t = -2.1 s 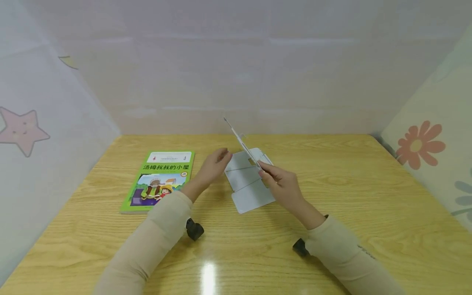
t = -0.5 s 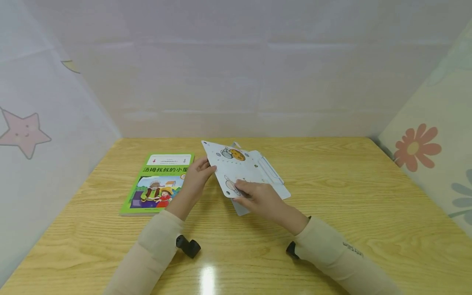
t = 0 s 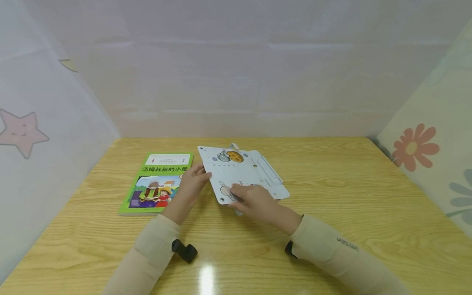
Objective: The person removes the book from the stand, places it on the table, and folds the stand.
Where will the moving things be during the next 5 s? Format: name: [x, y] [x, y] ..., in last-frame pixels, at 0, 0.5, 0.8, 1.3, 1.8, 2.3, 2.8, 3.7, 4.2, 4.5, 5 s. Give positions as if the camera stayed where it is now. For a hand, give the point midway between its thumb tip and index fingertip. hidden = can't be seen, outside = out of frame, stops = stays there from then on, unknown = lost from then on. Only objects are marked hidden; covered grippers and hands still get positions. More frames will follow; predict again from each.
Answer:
left hand: [215, 168] [213, 173] [211, 176] [211, 180] [211, 184] stops
right hand: [234, 199] [231, 203] [230, 206] [230, 210] [230, 212] [231, 213] [230, 211] [275, 182] [279, 187] stops

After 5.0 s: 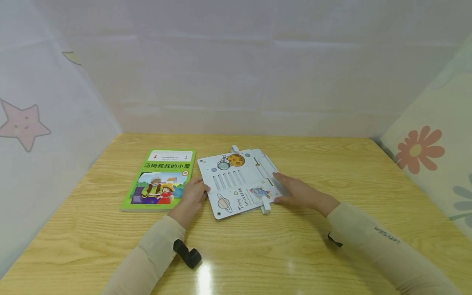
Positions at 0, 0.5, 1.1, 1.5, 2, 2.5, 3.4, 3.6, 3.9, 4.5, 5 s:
left hand: [212, 183] [213, 183] [213, 183] [212, 183] [212, 182] [212, 179] [216, 171] stops
right hand: [279, 187] [277, 188] [275, 190] [274, 191] [273, 191] [273, 192] [273, 193] [273, 193] [274, 194] [272, 196] [259, 201]

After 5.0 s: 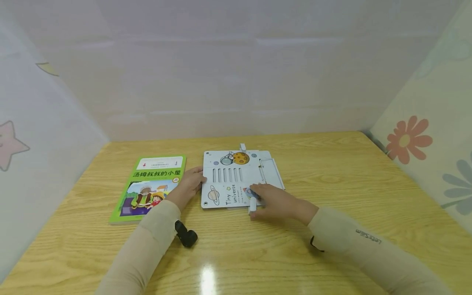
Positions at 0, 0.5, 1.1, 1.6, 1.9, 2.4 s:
right hand: [254, 202] [255, 200] [255, 201] [257, 197] [260, 175] [252, 151]

